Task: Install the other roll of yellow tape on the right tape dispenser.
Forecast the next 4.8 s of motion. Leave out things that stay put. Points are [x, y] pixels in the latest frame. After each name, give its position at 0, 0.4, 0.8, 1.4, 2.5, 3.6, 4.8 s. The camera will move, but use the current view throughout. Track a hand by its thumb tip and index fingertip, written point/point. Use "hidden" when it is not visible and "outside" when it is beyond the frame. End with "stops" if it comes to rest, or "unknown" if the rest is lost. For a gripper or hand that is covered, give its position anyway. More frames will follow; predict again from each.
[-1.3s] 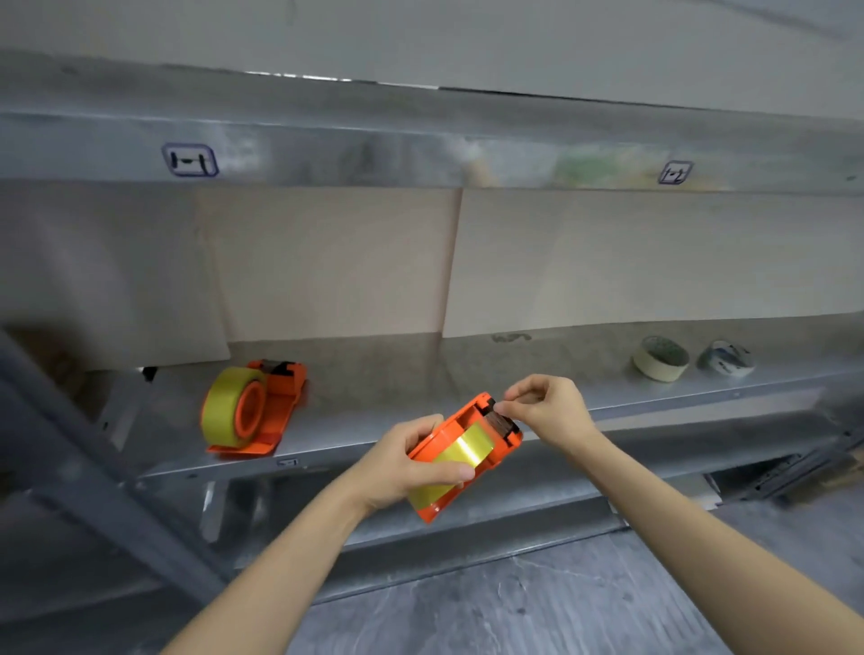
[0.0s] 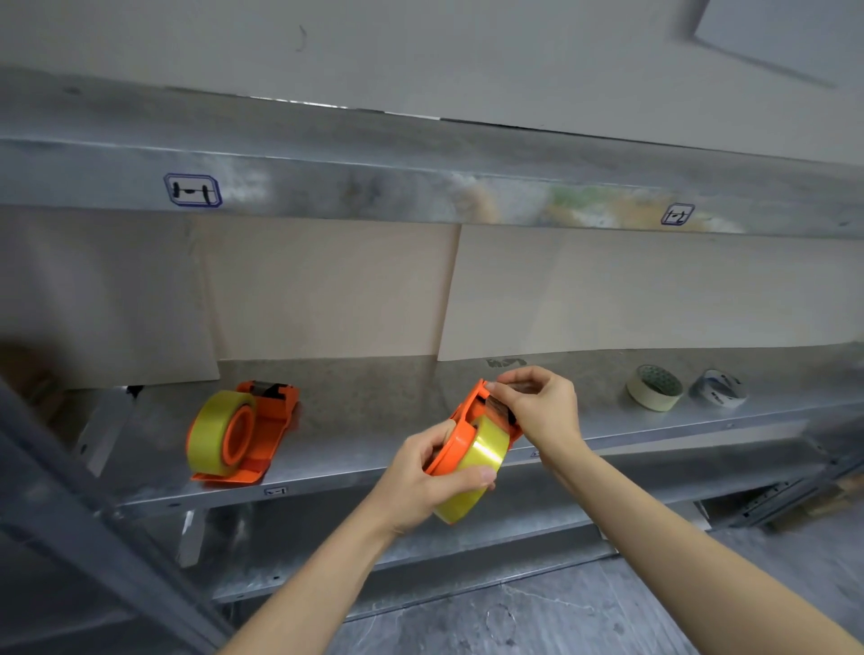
orange tape dispenser with yellow tape: [475, 447] [484, 449] [493, 464] [494, 461] [494, 450] [491, 443] [459, 438]
left hand: [496, 476]/[484, 455] [498, 464]/[499, 466] [508, 479]/[514, 479] [513, 479]/[510, 475] [492, 452]/[481, 457] [492, 448]/[475, 447] [444, 377]/[448, 408]
right hand: [486, 382]/[498, 382] [489, 382]/[502, 379] [501, 389]/[510, 390] [507, 410]/[509, 387] [520, 373]/[510, 364] [528, 380]/[529, 385] [508, 351]/[489, 367]

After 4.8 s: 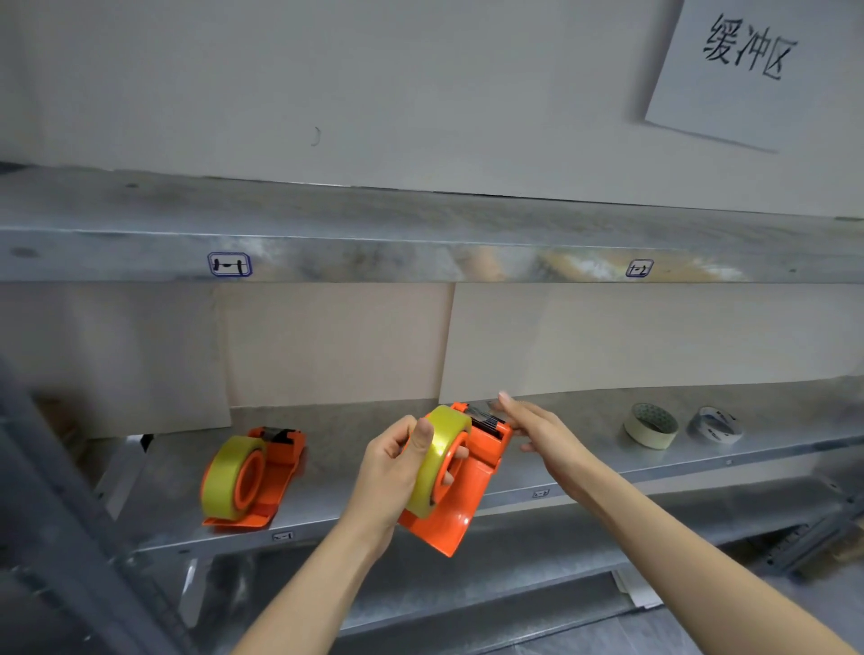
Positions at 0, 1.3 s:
orange tape dispenser with yellow tape: [455, 473] [375, 451]
left hand: [439, 416]/[446, 446] [353, 389]/[373, 410]
right hand: [500, 392]/[484, 407] [379, 391]/[381, 431]

